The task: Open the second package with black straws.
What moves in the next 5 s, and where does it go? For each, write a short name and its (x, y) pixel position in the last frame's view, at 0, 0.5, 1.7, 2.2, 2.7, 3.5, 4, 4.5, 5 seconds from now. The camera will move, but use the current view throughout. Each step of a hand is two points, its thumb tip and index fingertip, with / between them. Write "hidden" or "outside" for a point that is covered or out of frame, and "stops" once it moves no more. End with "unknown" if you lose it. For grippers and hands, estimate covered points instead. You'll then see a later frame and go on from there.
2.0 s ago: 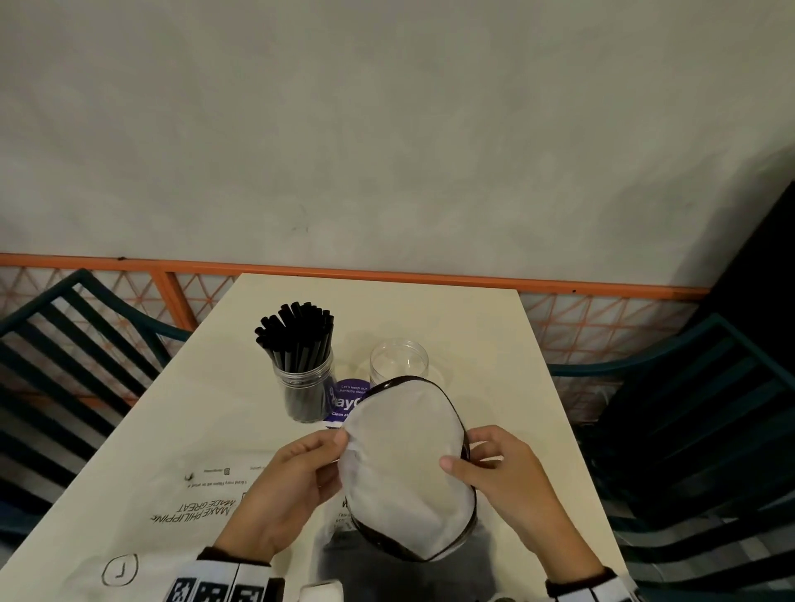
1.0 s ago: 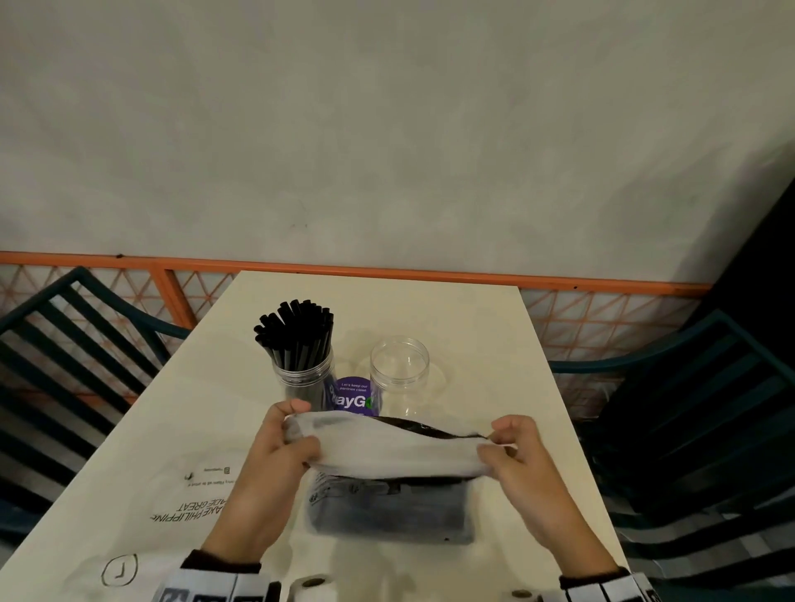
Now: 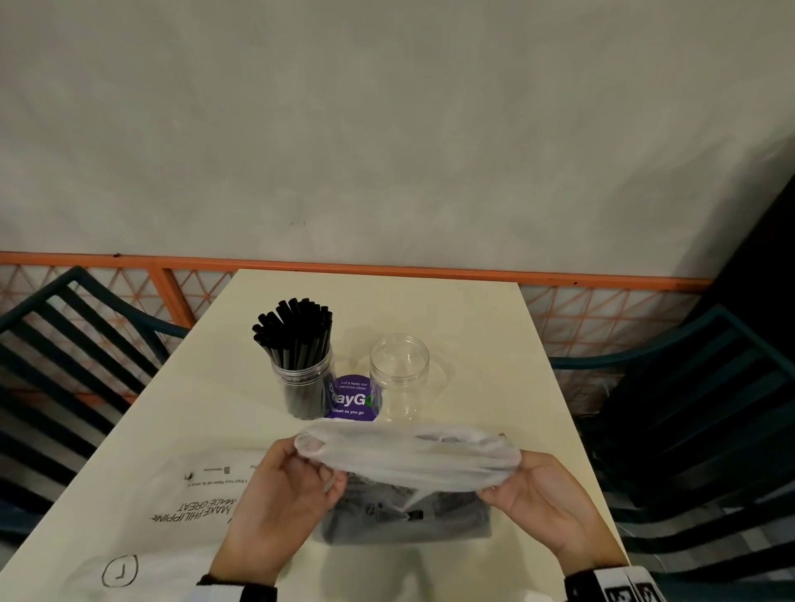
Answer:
frosted plastic zip bag: (407, 475) (410, 469) (417, 471) (416, 487) (411, 492) (413, 489) (416, 509) (412, 501) (421, 495)
bundle of thin black straws: (407, 515) (416, 502) (419, 503) (416, 531) (414, 533) (413, 519) (411, 501) (412, 492) (425, 500)
left hand: (314, 454)/(316, 442) (325, 440)/(319, 444) (358, 455)/(354, 454) (353, 460)/(334, 459) (331, 457)/(327, 470) (354, 481)/(330, 435) (338, 490)/(341, 513) (330, 478)/(343, 482) (345, 510)/(333, 495)
right hand: (485, 445)/(468, 436) (498, 432)/(504, 410) (495, 441)/(498, 433) (490, 447)/(489, 439) (502, 459)/(487, 464) (494, 467)/(500, 431) (488, 475)/(477, 477) (493, 481)/(477, 474) (510, 465)/(508, 464)

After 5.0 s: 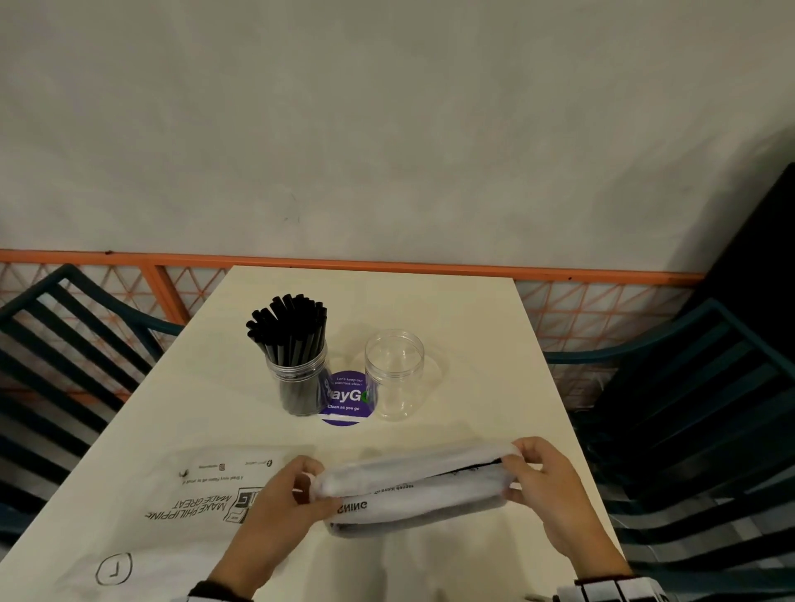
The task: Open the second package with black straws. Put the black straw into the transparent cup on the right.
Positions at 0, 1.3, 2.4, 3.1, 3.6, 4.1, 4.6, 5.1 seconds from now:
frosted plastic zip bag: (416, 489) (405, 499) (407, 503) (414, 521) (411, 491) (403, 485) (405, 495) (400, 498)
bundle of thin black straws: (420, 494) (405, 490) (405, 496) (414, 510) (392, 489) (409, 489) (402, 501) (419, 498)
left hand: (341, 505)/(328, 490) (326, 481)/(315, 458) (343, 473)/(322, 470) (345, 496)/(359, 461) (356, 486)/(382, 439) (353, 472)/(342, 414) (367, 467)/(333, 486) (343, 462)/(346, 458)
right hand: (505, 458)/(502, 458) (494, 492)/(515, 488) (481, 507)/(478, 507) (474, 526)/(454, 476) (379, 503)/(367, 445) (404, 455)/(393, 438) (422, 473)/(408, 452) (418, 472)/(408, 456)

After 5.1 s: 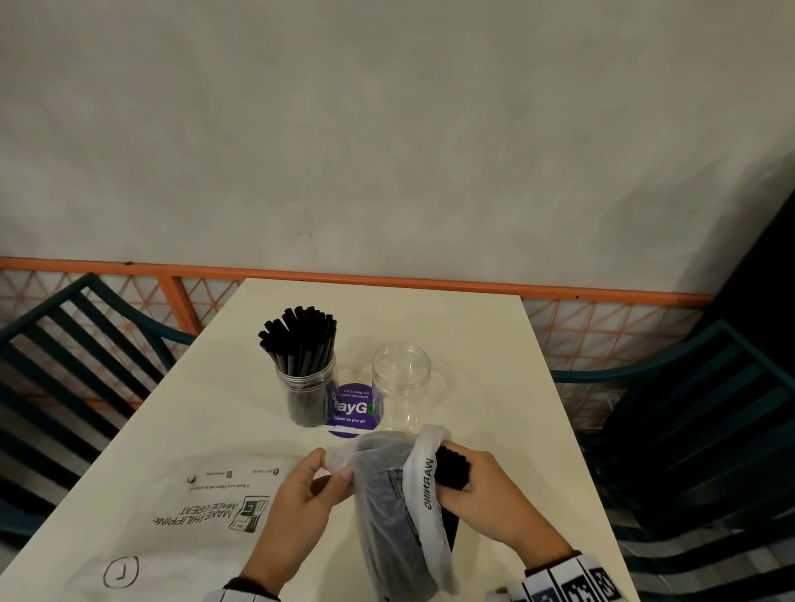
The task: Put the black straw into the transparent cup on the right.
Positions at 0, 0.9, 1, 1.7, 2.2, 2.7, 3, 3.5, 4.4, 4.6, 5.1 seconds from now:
frosted plastic zip bag: (404, 509) (423, 500) (422, 501) (426, 503) (401, 510) (390, 512) (405, 507) (410, 514) (419, 506) (421, 502) (415, 507)
bundle of thin black straws: (422, 509) (444, 496) (443, 497) (457, 489) (434, 493) (426, 490) (430, 481) (429, 480) (408, 459) (409, 454) (400, 451)
left hand: (348, 472)/(352, 468) (388, 475)/(391, 452) (387, 471)/(376, 483) (407, 485)/(400, 474) (382, 482)/(404, 452) (367, 470)/(380, 442) (410, 516)/(396, 443) (398, 500)/(376, 457) (378, 478)/(356, 452) (379, 477)/(358, 449) (403, 501)/(374, 483)
right hand: (423, 483)/(413, 467) (429, 469)/(428, 438) (424, 479)/(421, 438) (422, 487)/(432, 432) (409, 542)/(431, 440) (404, 526)/(425, 441) (417, 507)/(436, 442) (428, 552)/(433, 468) (459, 490)/(445, 454) (456, 486)/(468, 474) (437, 496)/(448, 482)

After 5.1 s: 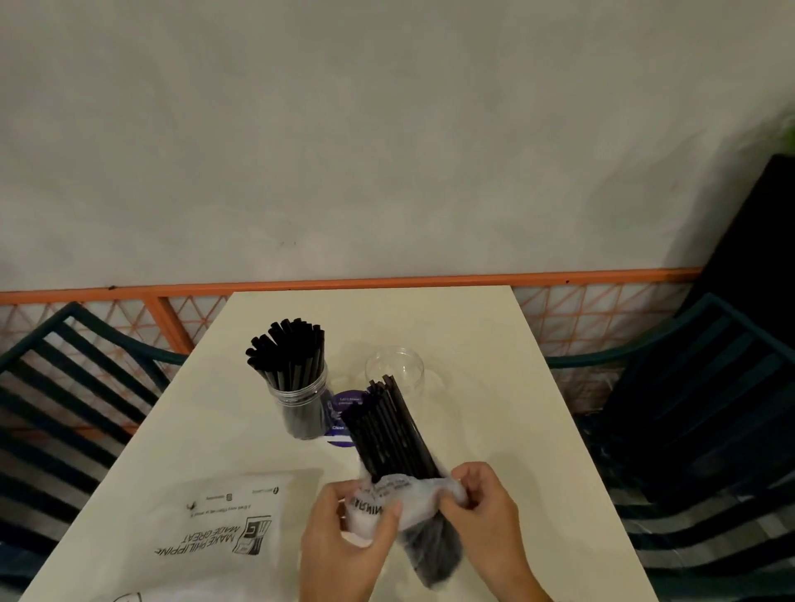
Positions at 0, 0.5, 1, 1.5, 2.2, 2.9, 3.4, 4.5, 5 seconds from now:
frosted plastic zip bag: (416, 515) (373, 508) (385, 502) (431, 534) (455, 424) (437, 271) (395, 307) (390, 227) (359, 380)
bundle of thin black straws: (397, 459) (378, 442) (423, 451) (464, 461) (430, 411) (411, 339) (405, 339) (414, 350) (414, 350)
left hand: (402, 511)/(373, 495) (380, 510)/(367, 504) (383, 499)/(382, 477) (471, 443)/(473, 432) (409, 384)/(423, 356) (420, 370)/(377, 345) (419, 377)/(372, 346) (363, 287)/(359, 271) (300, 385)/(281, 399)
right hand: (439, 500)/(449, 485) (374, 552)/(410, 474) (444, 523)/(443, 494) (440, 550)/(452, 517) (473, 427)/(463, 410) (446, 320)/(436, 311) (415, 370)/(405, 367) (439, 276)/(458, 234) (434, 376)/(444, 374)

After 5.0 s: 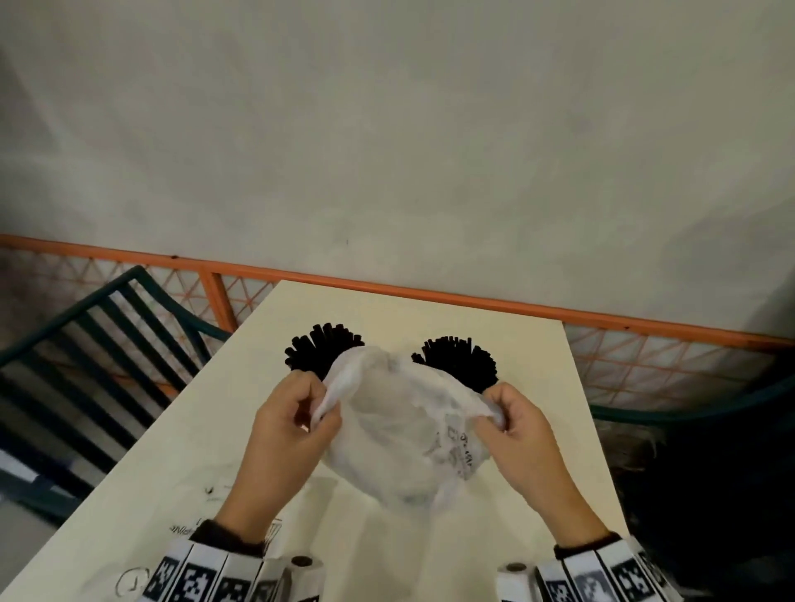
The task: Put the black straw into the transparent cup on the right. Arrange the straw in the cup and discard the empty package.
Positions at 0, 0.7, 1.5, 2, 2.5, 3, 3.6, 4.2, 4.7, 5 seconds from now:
frosted plastic zip bag: (400, 425) (309, 518) (252, 502) (177, 557) (187, 539) (216, 558) (213, 489) stops
bundle of thin black straws: (457, 366) (457, 366) (457, 366) (457, 366) (457, 366) (457, 366) (457, 366) (457, 366) (456, 371) (452, 383)
left hand: (335, 410)/(314, 423) (250, 521)/(255, 525) (194, 521)/(208, 479) (94, 541)/(87, 537) outside/(141, 547) (205, 587)/(206, 558) (262, 529)/(270, 494) (446, 432)/(419, 380) (479, 390)/(457, 341) (456, 413)/(441, 337)
right hand: (474, 421)/(487, 425) (353, 532)/(362, 494) (299, 495)/(302, 481) outside/(254, 472) (218, 535)/(238, 534) (215, 563)/(235, 559) (463, 520)/(445, 511) (442, 423)/(481, 353) (431, 389)/(467, 333) (435, 414)/(472, 348)

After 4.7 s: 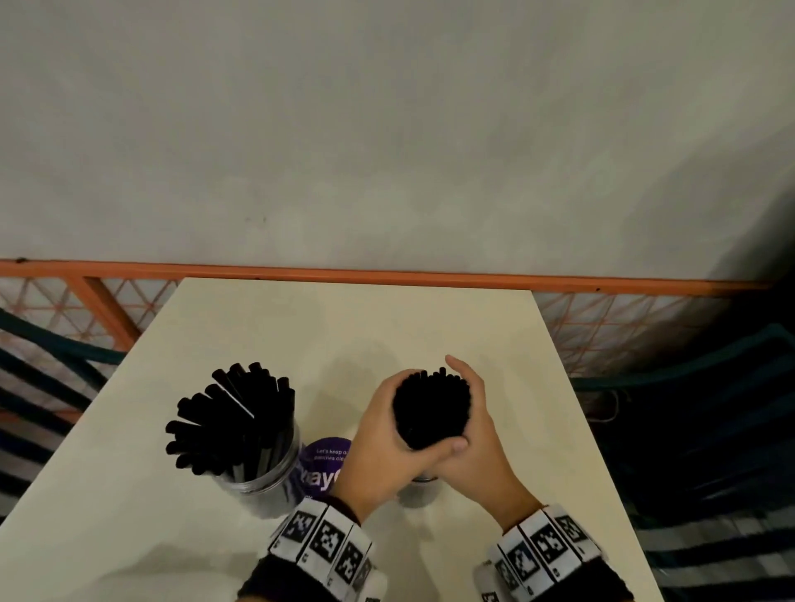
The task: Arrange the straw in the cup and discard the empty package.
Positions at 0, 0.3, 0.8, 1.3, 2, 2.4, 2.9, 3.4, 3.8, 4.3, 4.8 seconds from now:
bundle of thin black straws: (431, 412) (427, 433) (417, 427) (413, 427) stops
bundle of thick black straws: (236, 422) (236, 422) (236, 422) (236, 422) (236, 422) (236, 422) (236, 422) (236, 419) (230, 409) (222, 423) (216, 433)
left hand: (467, 445)/(428, 373) (443, 499)/(405, 370) (449, 459)/(420, 395) (434, 488)/(370, 369) (447, 471)/(402, 407) (391, 571)/(364, 490) (215, 526)/(201, 400) (242, 468)/(213, 368) (256, 456)/(232, 367) (213, 494)/(215, 392) outside
right hand: (399, 450)/(441, 358) (410, 494)/(448, 375) (391, 470)/(413, 400) (395, 493)/(452, 380) (386, 478)/(408, 395) (422, 564)/(455, 476) (231, 525)/(300, 420) (204, 477)/(277, 366) (192, 459)/(244, 368) (196, 492)/(288, 375) outside

